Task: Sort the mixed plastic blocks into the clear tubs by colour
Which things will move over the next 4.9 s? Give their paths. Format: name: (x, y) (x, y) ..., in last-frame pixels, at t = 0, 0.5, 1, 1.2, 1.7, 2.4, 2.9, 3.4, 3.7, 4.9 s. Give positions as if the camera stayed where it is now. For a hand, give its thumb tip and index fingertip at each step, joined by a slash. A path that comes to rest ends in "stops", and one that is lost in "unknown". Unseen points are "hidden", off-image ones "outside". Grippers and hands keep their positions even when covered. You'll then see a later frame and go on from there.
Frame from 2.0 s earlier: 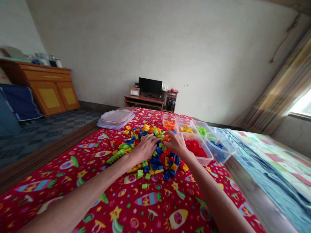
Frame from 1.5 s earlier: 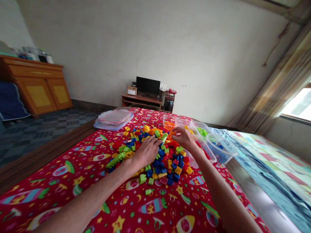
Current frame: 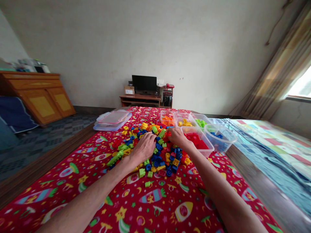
bunch of green blocks: hidden hidden hidden hidden hidden hidden (151, 132) (151, 132) (150, 132) (162, 129)
left hand: (155, 142)/(158, 138) (146, 133)/(148, 129) (150, 141)/(152, 135) (149, 141)/(152, 134) (149, 138)/(151, 134) (149, 136)/(151, 130) (150, 132)/(150, 129) (149, 129)/(148, 127) (150, 130)/(150, 128) (157, 130)/(154, 123)
right hand: (171, 136)/(167, 133) (168, 132)/(167, 125) (164, 131)/(160, 126) (164, 134)/(161, 128) (168, 127)/(168, 123) (172, 126)/(168, 125) (167, 132)/(162, 132) (168, 135)/(160, 128) (166, 139)/(158, 135) (155, 133)/(158, 132)

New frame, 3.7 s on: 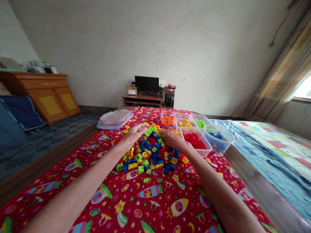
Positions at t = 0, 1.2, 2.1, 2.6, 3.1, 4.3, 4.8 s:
bunch of green blocks: (150, 131) (161, 128) hidden hidden hidden hidden hidden
left hand: (150, 129)/(149, 127) (156, 130)/(154, 123) (145, 128)/(148, 126) (135, 133)/(139, 130) (142, 138)/(147, 134) (132, 139)/(134, 137) (139, 136)/(139, 130)
right hand: (166, 139)/(158, 135) (154, 132)/(157, 131) (199, 115)/(199, 112) (170, 124)/(167, 126) (166, 126)/(162, 129) (165, 132)/(163, 137) (164, 134)/(161, 137)

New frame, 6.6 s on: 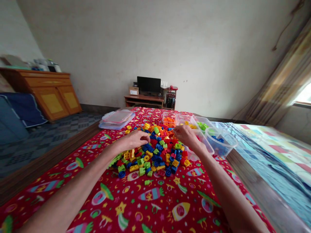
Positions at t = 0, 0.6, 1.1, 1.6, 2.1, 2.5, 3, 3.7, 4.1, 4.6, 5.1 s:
handful of yellow blocks: hidden (162, 156) (160, 139) (164, 139) (165, 140) (162, 140) (160, 141) hidden hidden hidden hidden
small blue block: hidden hidden hidden hidden hidden (153, 138) (153, 136) (143, 134) (143, 134) hidden hidden
left hand: (147, 142)/(150, 144) (146, 153)/(150, 154) (160, 142)/(156, 139) (147, 157)/(151, 157) (144, 157)/(148, 156) (157, 145)/(157, 139) (159, 139)/(158, 135) (145, 133)/(149, 132) (145, 135)/(148, 132) (152, 140)/(156, 138) (151, 142)/(158, 138)
right hand: (176, 131)/(174, 134) (166, 161)/(163, 157) (158, 146)/(157, 142) (161, 141)/(163, 141) (161, 142)/(163, 143) (158, 145)/(158, 145) (160, 145)/(159, 147) (186, 114)/(188, 111) (176, 128)/(173, 131) (170, 146)/(167, 147) (173, 135)/(171, 134)

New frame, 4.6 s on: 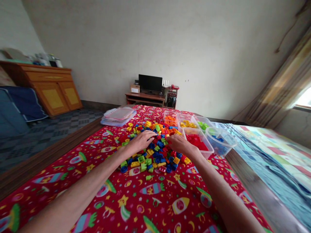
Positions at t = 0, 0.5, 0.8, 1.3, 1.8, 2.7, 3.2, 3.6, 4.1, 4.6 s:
small red block: hidden hidden hidden hidden hidden hidden hidden (157, 138) (155, 128) (190, 126)
left hand: (154, 137)/(157, 135) (153, 140)/(159, 136) (152, 139)/(159, 135) (152, 140)/(159, 136) (152, 140)/(159, 135) (155, 137)/(160, 134) (157, 140)/(163, 137) (157, 141)/(161, 137) (162, 134)/(159, 125) (157, 132)/(160, 133)
right hand: (171, 143)/(168, 145) (174, 133)/(172, 132) (174, 134)/(171, 135) (173, 133)/(171, 135) (173, 137)/(171, 135) (175, 139)/(171, 134) (169, 134)/(171, 130) (167, 129)/(170, 130) (161, 134)/(162, 133) (187, 127)/(186, 128)

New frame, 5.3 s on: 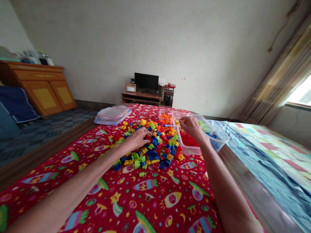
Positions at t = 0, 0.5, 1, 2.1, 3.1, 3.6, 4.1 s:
pile of mixed plastic blocks: (149, 148) (149, 148) (149, 148) (149, 148) (149, 148) (142, 142) (143, 146)
left hand: (149, 140)/(152, 137) (147, 139)/(152, 137) (150, 140)/(153, 138) (151, 131)/(152, 122) (125, 124)/(127, 122) (123, 127)/(125, 125) (136, 119)/(139, 121)
right hand: (181, 121)/(179, 123) (163, 139)/(160, 135) (165, 136)/(161, 133) (167, 127)/(165, 128) (113, 197)/(107, 187) (143, 152)/(136, 147) (163, 134)/(159, 133)

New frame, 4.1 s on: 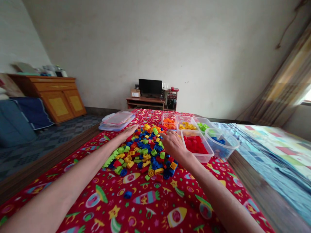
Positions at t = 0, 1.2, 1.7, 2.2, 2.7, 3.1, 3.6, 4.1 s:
pile of mixed plastic blocks: (145, 153) (147, 155) (151, 153) (153, 154) (151, 154) (151, 153) (155, 155) (153, 156)
long green block: (111, 159) (116, 156) (137, 137) (156, 131) (155, 135) (155, 135) hidden hidden
left hand: (138, 124)/(141, 126) (114, 203)/(118, 156) (149, 161)/(143, 136) (157, 133)/(156, 123) (127, 138)/(129, 137) (141, 133)/(145, 131) (152, 132)/(156, 129) (153, 141)/(157, 134)
right hand: (166, 140)/(161, 139) (168, 137)/(166, 138) (168, 138)/(165, 139) (169, 139)/(166, 139) (170, 139)/(166, 139) (166, 143)/(163, 143) (174, 138)/(171, 139) (167, 142)/(163, 136)

